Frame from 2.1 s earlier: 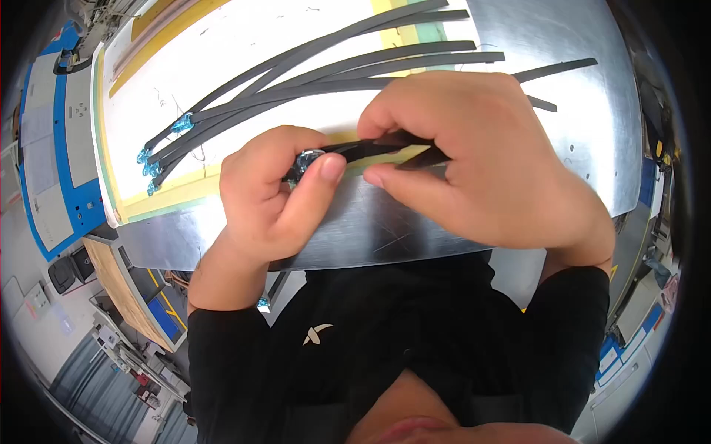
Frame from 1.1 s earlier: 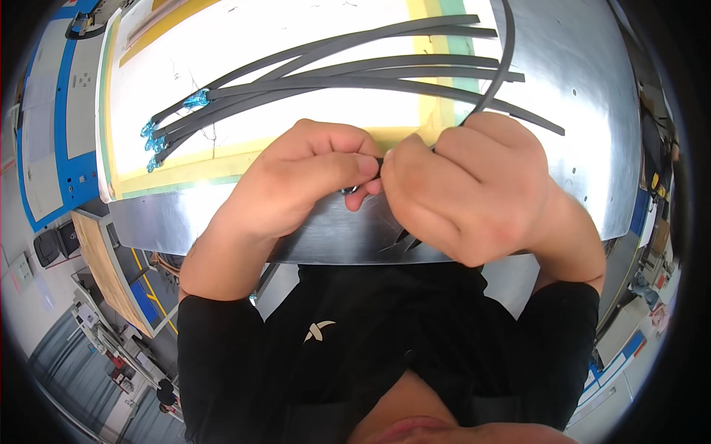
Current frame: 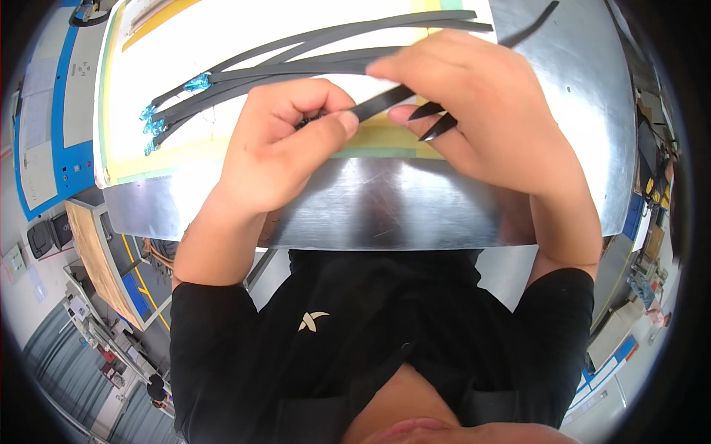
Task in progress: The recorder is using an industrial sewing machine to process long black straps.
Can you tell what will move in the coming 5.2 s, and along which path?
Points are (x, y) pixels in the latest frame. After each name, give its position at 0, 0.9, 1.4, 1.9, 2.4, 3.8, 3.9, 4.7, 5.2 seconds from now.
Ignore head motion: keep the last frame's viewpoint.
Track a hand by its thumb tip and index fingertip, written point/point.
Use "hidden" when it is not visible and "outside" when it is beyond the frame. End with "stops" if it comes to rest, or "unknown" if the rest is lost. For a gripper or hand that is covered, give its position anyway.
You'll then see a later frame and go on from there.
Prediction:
black strap with blue clasp: (394, 97) (358, 121) (467, 11) outside outside outside outside outside outside
black thread snips: (437, 120) (406, 146) (346, 127) outside outside outside outside outside outside
left hand: (351, 119)/(348, 132) (320, 138)/(325, 125) (293, 122)/(300, 101) (268, 9)/(270, 7) outside outside outside outside outside
right hand: (418, 110)/(399, 77) (425, 118)/(393, 108) (363, 113)/(336, 100) outside outside outside outside outside outside

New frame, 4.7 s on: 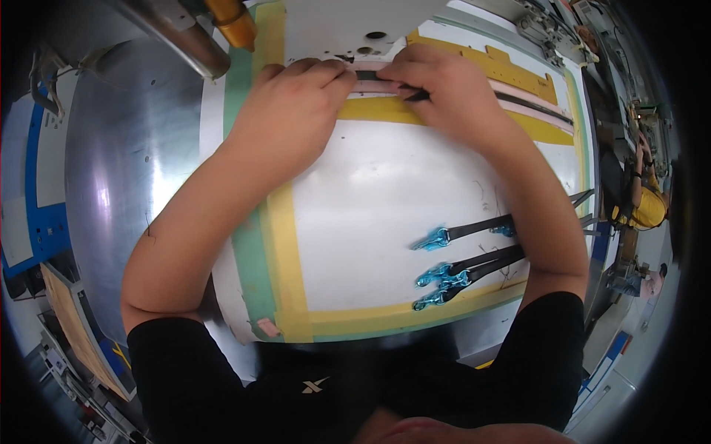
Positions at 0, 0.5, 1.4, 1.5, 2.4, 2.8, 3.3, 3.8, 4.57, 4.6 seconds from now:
black strap with blue clasp: (497, 95) (489, 90) (469, 86) (473, 86) (462, 86) (479, 92) stops
black thread snips: (416, 94) (406, 105) (551, 131) (558, 133) (550, 121) (396, 109) (395, 113) (393, 114) (390, 107) (391, 107)
left hand: (328, 101)/(344, 78) (327, 100)/(347, 73) (319, 96)/(338, 69) (319, 96)/(337, 68) (323, 100)/(340, 70) (327, 98)/(341, 74) (317, 99)/(339, 78) (337, 124)/(343, 72) stops
right hand: (413, 91)/(385, 76) (404, 89)/(370, 75) (561, 136)/(549, 114) (567, 139)/(556, 118) (551, 124)/(548, 113) (406, 103)/(377, 85) (406, 102)/(378, 84) (404, 102)/(378, 83) stops

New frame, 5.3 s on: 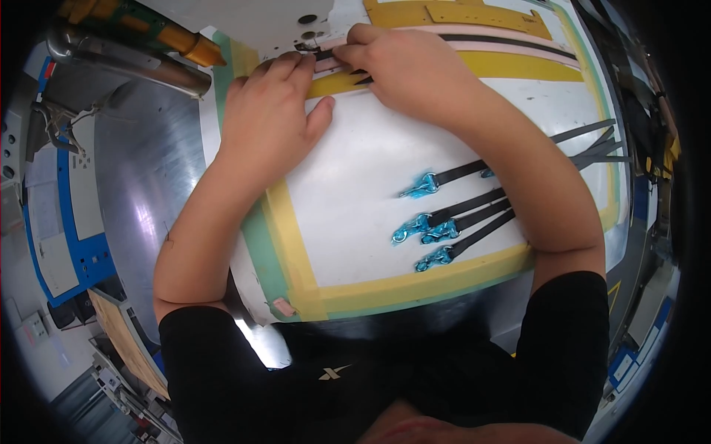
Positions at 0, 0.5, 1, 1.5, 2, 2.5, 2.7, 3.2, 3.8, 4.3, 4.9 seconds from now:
black strap with blue clasp: (453, 37) (450, 37) (449, 36) (433, 37) (444, 32) (441, 33) (432, 34) (420, 27) stops
black thread snips: (365, 78) (363, 79) (365, 77) (425, 56) (411, 59) (408, 56) (466, 50) (465, 46) (453, 48) (469, 46) (486, 45)
left hand: (322, 99)/(307, 56) (322, 101)/(305, 58) (330, 95)/(311, 58) (335, 85)/(313, 58) (342, 83)/(321, 60) (358, 79)/(329, 48) (353, 79)/(320, 48) (368, 71)/(336, 40) (427, 71)/(380, 31) (439, 67)/(399, 24) (449, 67)/(412, 26)

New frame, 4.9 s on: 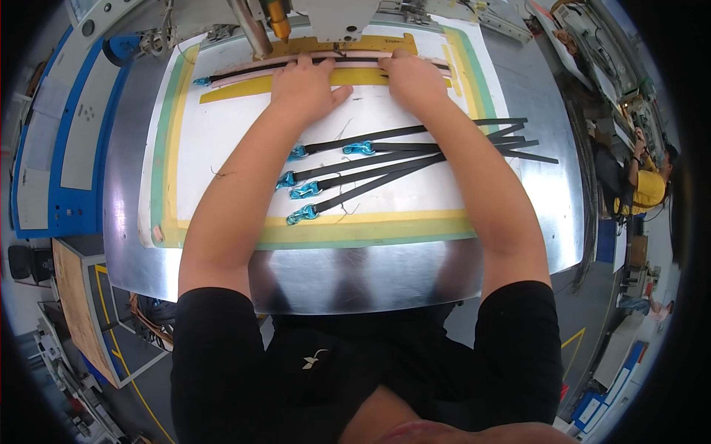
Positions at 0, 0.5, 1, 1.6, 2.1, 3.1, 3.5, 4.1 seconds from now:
black strap with blue clasp: (331, 60) (321, 61) (310, 62) (307, 63) (298, 64) (300, 61) (304, 60) (298, 62)
black thread snips: (384, 73) (389, 73) (422, 76) (409, 77) (416, 77) (413, 80) (419, 81) (399, 63)
left hand: (346, 89)/(327, 61) (353, 89)/(332, 62) (359, 91)/(339, 66) (381, 97)/(362, 66) (389, 95)/(371, 60) (363, 89)/(335, 62) (250, 96)/(231, 75) (262, 94)/(243, 71)
right hand: (399, 74)/(383, 64) (401, 72)/(386, 66) (437, 78)/(420, 68) (423, 78)/(408, 70) (429, 77)/(411, 68) (420, 81)/(406, 65) (424, 81)/(411, 67) (404, 70)/(399, 55)

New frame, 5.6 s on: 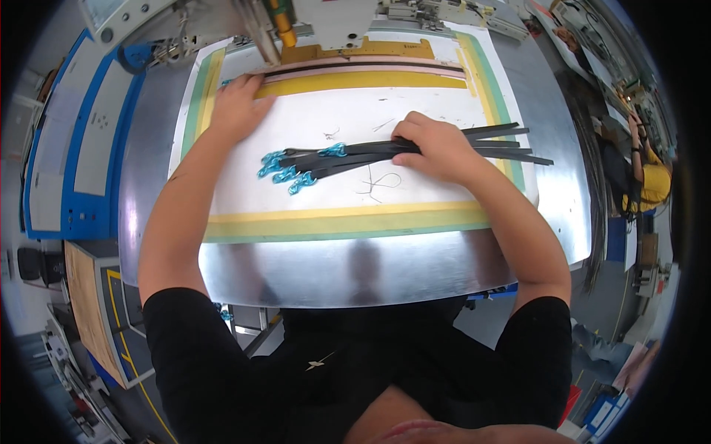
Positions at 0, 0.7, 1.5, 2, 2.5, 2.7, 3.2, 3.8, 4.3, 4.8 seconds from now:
black strap with blue clasp: (355, 63) (423, 64) (429, 65) (423, 64) (419, 64) (419, 63) (420, 64) (422, 63) stops
black thread snips: hidden hidden (385, 67) (373, 79) (375, 78) (377, 77) (380, 77) (380, 76) (379, 78) hidden
left hand: (271, 98)/(261, 76) (352, 103)/(348, 71) (327, 80)/(322, 66) (340, 85)/(333, 65) (340, 87)/(331, 67) (343, 84)/(333, 65) (344, 85)/(334, 67) (348, 85)/(337, 66) stops
right hand: (399, 158)/(401, 140) (392, 77)/(390, 73) (380, 64)/(385, 62) (374, 79)/(364, 70) (374, 76)/(363, 70) (380, 74)/(364, 68) (388, 73)/(366, 67) (386, 73)/(366, 66) (387, 73)/(370, 67) (405, 76)/(387, 66)

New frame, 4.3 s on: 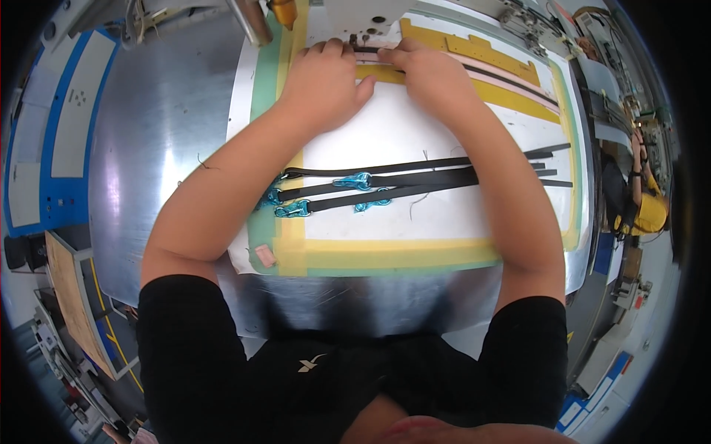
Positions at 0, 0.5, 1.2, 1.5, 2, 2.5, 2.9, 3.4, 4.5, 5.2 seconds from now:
black strap with blue clasp: (467, 67) (466, 66) (437, 56) (438, 50) (435, 51) (442, 56) (447, 55) (446, 58) (410, 53) (411, 56)
left hand: (367, 80)/(346, 51) (364, 78)/(344, 44) (393, 81)/(367, 56) (398, 81)/(376, 51) (422, 85)/(398, 56) (430, 90)/(410, 67) (444, 90)/(425, 53) (454, 96)/(434, 59) (474, 106)/(452, 71) (475, 113)/(447, 74)
right hand: (413, 67)/(389, 54) (434, 74)/(412, 57) (461, 71)/(440, 58) (488, 79)/(466, 59) (487, 81)/(465, 59) (492, 83)/(476, 71) (505, 90)/(489, 75) (499, 93)/(481, 77) (509, 96)/(493, 84) (511, 99)/(497, 89)

